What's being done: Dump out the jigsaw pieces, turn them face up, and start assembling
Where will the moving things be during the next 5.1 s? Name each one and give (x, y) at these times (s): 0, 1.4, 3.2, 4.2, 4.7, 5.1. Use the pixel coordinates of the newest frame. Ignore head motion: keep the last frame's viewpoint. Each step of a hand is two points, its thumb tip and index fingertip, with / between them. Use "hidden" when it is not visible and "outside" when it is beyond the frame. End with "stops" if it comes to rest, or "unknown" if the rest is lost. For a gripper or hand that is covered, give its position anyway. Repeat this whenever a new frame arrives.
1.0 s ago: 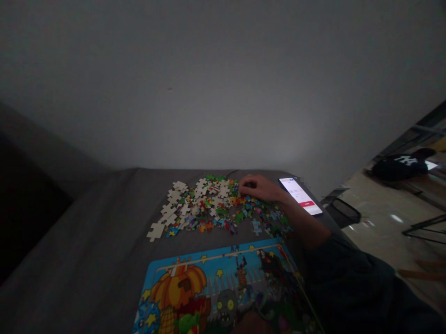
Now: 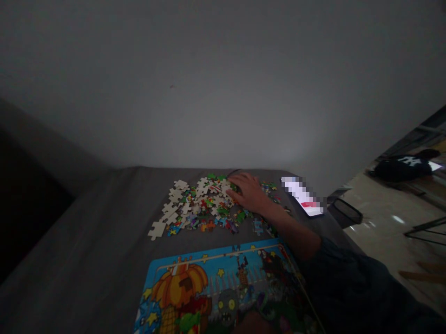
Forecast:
right hand: (226, 191)/(225, 180) (237, 187)/(238, 186) (223, 197)/(225, 192) (246, 194)/(245, 200) (238, 195)/(236, 185) (220, 220)/(216, 208)

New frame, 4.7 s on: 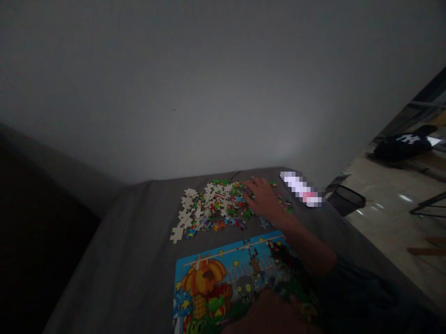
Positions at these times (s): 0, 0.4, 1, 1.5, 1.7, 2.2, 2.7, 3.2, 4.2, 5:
jigsaw piece: hidden hidden hidden hidden hidden (234, 194) (239, 196) (243, 202) (248, 201) hidden
left hand: (298, 314)/(306, 333) (319, 327)/outside outside outside outside outside outside outside outside outside
right hand: (243, 195)/(240, 186) (230, 219)/(225, 209) (238, 213)/(237, 210) (229, 210)/(224, 208) (234, 198)/(231, 198) (234, 202)/(232, 195) (239, 196)/(239, 200) (243, 204)/(245, 203) (254, 202)/(248, 200) (258, 199)/(255, 202)

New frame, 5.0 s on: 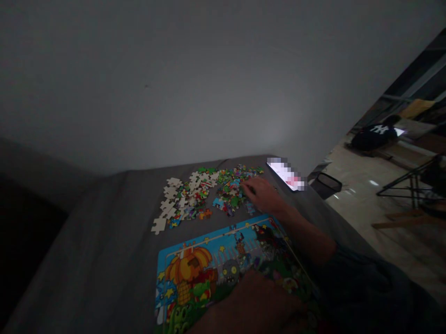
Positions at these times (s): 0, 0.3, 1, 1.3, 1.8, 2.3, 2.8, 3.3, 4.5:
jigsaw piece: hidden hidden (237, 188) (228, 164) (207, 170) (186, 170) (183, 173) (175, 173) (167, 174)
left hand: (294, 325)/(290, 329) (295, 326)/(292, 331) (302, 300)/(314, 302) (298, 273)/(339, 301) (295, 275)/(340, 310) (294, 280)/(331, 303) (291, 274)/(331, 307) (291, 277)/(335, 309) unknown
right hand: (244, 186)/(240, 189) (241, 186)/(239, 183) (236, 185)/(237, 182) (235, 163)/(233, 165) (212, 165)/(209, 165) (196, 166)/(193, 168) (192, 169)/(191, 170) (186, 168)/(183, 169) (175, 168)/(173, 172)

